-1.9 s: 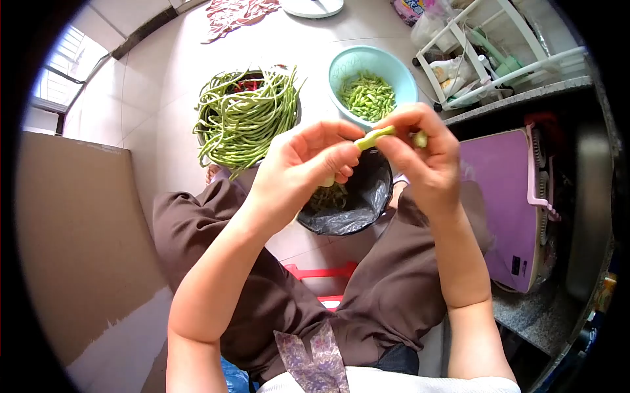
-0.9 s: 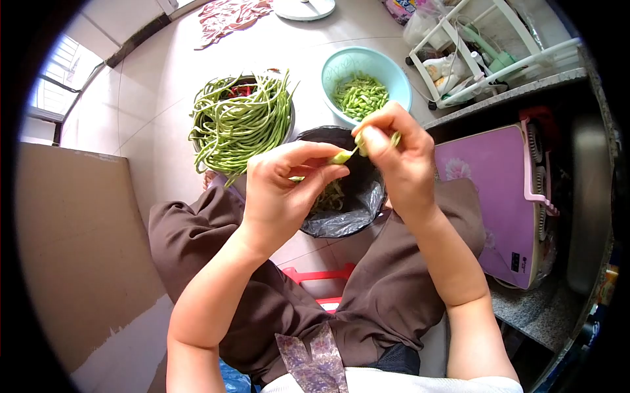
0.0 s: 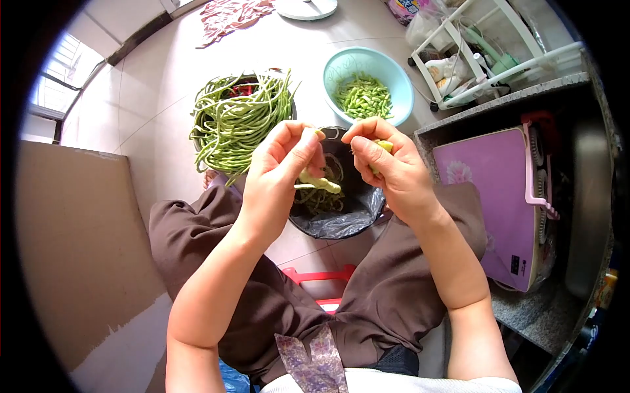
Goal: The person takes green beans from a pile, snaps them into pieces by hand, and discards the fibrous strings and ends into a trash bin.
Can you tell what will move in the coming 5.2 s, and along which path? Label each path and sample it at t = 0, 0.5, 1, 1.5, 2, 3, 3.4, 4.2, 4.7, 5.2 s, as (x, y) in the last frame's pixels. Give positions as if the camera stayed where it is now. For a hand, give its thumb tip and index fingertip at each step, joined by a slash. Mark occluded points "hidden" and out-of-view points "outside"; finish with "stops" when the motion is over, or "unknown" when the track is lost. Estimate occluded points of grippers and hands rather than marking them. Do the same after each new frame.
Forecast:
long green bean: (311, 178) (319, 173) (329, 186) (316, 181) (305, 170) (352, 155) (340, 178) (314, 167) (328, 196) (310, 152)
handful of green bean pieces: (381, 149) (390, 149) (387, 155) (359, 183) (372, 174) (397, 155) (397, 156) (397, 159) (390, 153) (375, 162)
left hand: (317, 138)/(323, 138) (342, 154)/(342, 160) (343, 151)/(347, 146) (309, 133)/(320, 133) (284, 113)/(298, 108) (341, 162)/(340, 154) (351, 172)/(350, 157) (338, 150)/(343, 132) (341, 153)/(345, 139) (287, 110)/(295, 99)
right hand: (358, 142)/(347, 140) (364, 142)/(358, 142) (352, 148)/(357, 146) (337, 173)/(344, 171) (349, 186)/(353, 182) (371, 162)/(378, 151) (369, 158)/(373, 156) (381, 140)/(365, 138) (360, 148)/(359, 150) (348, 162)/(348, 165)

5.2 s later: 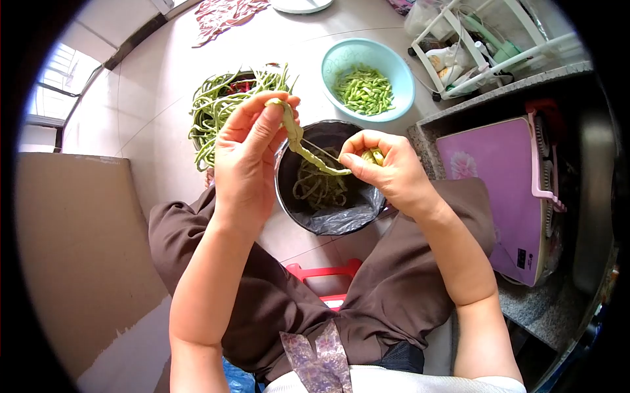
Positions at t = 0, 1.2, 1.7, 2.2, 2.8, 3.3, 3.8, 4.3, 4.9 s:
long green bean: (301, 149) (249, 177) (290, 214) (286, 212) (309, 167) (313, 159) (304, 195) (318, 198) (309, 188)
handful of green bean pieces: (372, 157) hidden (386, 153) (393, 150) (366, 139) (358, 139) (383, 137) (365, 157) (367, 162)
left hand: (274, 107)/(283, 95) (236, 100)/(246, 93) (342, 158)/(340, 131) (341, 171)/(343, 151) (326, 168)/(327, 157) (331, 150)/(332, 140) (326, 137)/(340, 135) (319, 142)/(332, 140) (317, 141)/(331, 141)
right hand: (343, 157)/(344, 161) (352, 163)/(357, 161) (352, 163)/(347, 151) (362, 162)/(361, 149) (356, 158)/(350, 146) (367, 130)/(358, 131) (351, 133)/(343, 124) (340, 149)/(342, 144) (334, 156)/(339, 148)

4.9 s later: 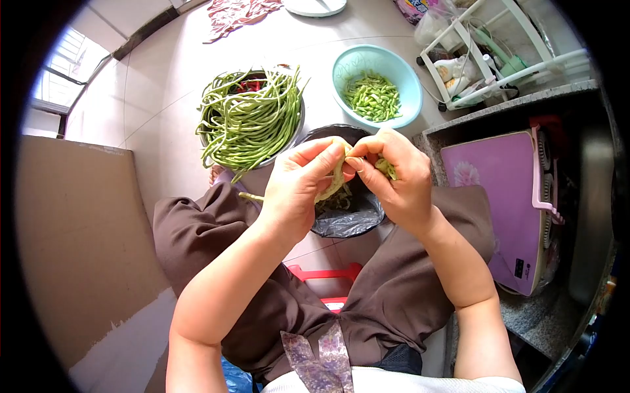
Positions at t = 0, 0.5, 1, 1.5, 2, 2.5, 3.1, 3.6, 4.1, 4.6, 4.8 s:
long green bean: (328, 189) (317, 171) (315, 172) (331, 202) (353, 178) (338, 200) (346, 205) (316, 180) (278, 165) (296, 186) (312, 194)
handful of green bean pieces: (385, 167) (360, 195) hidden hidden hidden (424, 144) (388, 166) (357, 203) (365, 179) (370, 162) (376, 168)
left hand: (339, 144)/(350, 145) (302, 123)/(316, 124) (306, 123)/(320, 126) (353, 167)/(356, 173) (352, 185)/(349, 173) (341, 147)/(351, 149) (348, 148)/(356, 153) (300, 117)/(309, 122) (282, 109)/(290, 117) (320, 148)/(328, 141) (336, 159)/(340, 147)
right hand: (354, 160)/(359, 152) (336, 195)/(340, 189) (364, 193)/(357, 188) (359, 197)/(357, 191) (368, 178)/(379, 178) (431, 118)/(421, 123) (363, 159)/(372, 152) (340, 204)/(347, 198) (357, 183)/(362, 178) (357, 166)/(358, 160) (348, 170)/(346, 153)

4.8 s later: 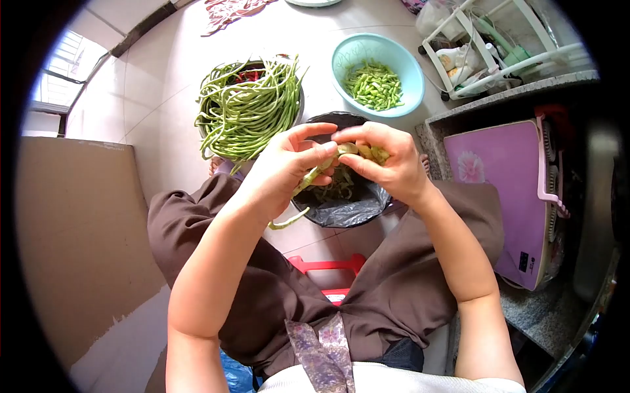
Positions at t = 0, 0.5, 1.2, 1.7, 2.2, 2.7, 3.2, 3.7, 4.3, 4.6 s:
long green bean: (307, 181) (347, 153) (313, 197) (317, 201) (312, 176) (296, 156) (256, 160) (256, 159) (295, 198) (326, 151)
handful of green bean pieces: (374, 153) (376, 157) (399, 139) (375, 152) (365, 185) (377, 192) (394, 163) (377, 174) hidden hidden
left hand: (332, 144)/(336, 132) (343, 163)/(342, 149) (344, 136)/(350, 133) (342, 132)/(349, 141) (286, 100)/(300, 103) (250, 88)/(269, 88) (216, 81)/(236, 79) (229, 80)/(254, 81) (327, 119)/(330, 115) (343, 144)/(345, 132)
right hand: (345, 155)/(342, 137) (364, 155)/(367, 150) (399, 106)/(384, 103) (353, 144)/(363, 139) (342, 186)/(350, 178) (356, 197)/(360, 189) (374, 165)/(382, 162) (361, 165)/(363, 166) (359, 111)/(351, 90) (352, 140)/(354, 132)

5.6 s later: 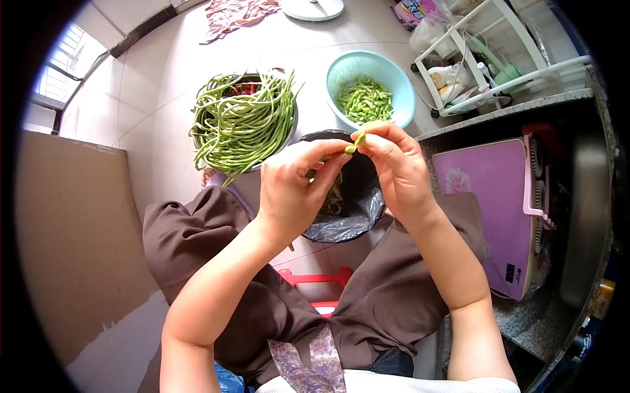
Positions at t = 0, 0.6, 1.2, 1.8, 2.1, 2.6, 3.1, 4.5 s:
long green bean: (330, 160) (346, 181) (329, 182) (278, 146) (271, 143) (315, 189) (337, 175) (333, 209)
handful of green bean pieces: (360, 139) (383, 145) hidden hidden hidden hidden hidden (376, 170)
left hand: (344, 158)/(344, 148) (342, 153)/(352, 147) (308, 131)/(320, 134) (243, 103)/(257, 101) (246, 103)/(259, 101) (321, 148)/(325, 153) (334, 176)/(332, 170) (337, 157)/(343, 160)
right hand: (372, 140)/(361, 138) (359, 146)/(356, 141) (338, 181)/(344, 174) (334, 213)/(335, 207) (347, 196)/(349, 193) (342, 179)/(332, 168) (353, 175)/(356, 169) (351, 164)/(357, 159)

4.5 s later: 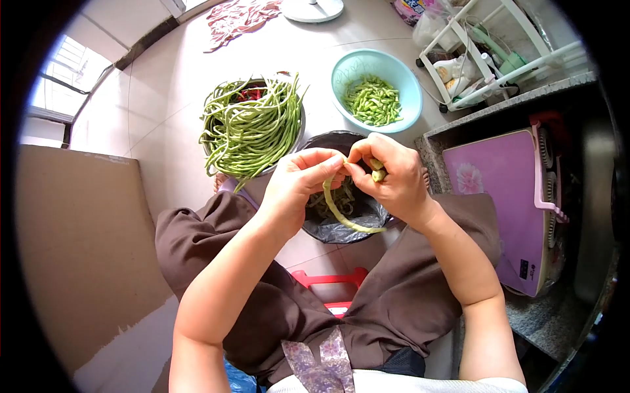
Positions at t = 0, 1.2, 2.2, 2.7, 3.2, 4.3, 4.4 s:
long green bean: (336, 210) (301, 188) (347, 190) (347, 172) (335, 177) (344, 202) (340, 189)
handful of green bean pieces: (377, 170) (373, 190) (385, 179) (379, 168) (408, 141) (381, 163) hidden
left hand: (338, 159)/(345, 162) (316, 138)/(331, 141) (337, 191)/(339, 187) (346, 175)/(346, 171) (345, 163)/(347, 158) (344, 168)/(344, 159) (337, 166)/(333, 148)
right hand: (352, 165)/(358, 159) (359, 196)/(364, 188) (365, 184)/(362, 175) (358, 169)/(366, 168) (408, 121)/(399, 119) (356, 170)/(355, 165) (354, 184)/(352, 175)

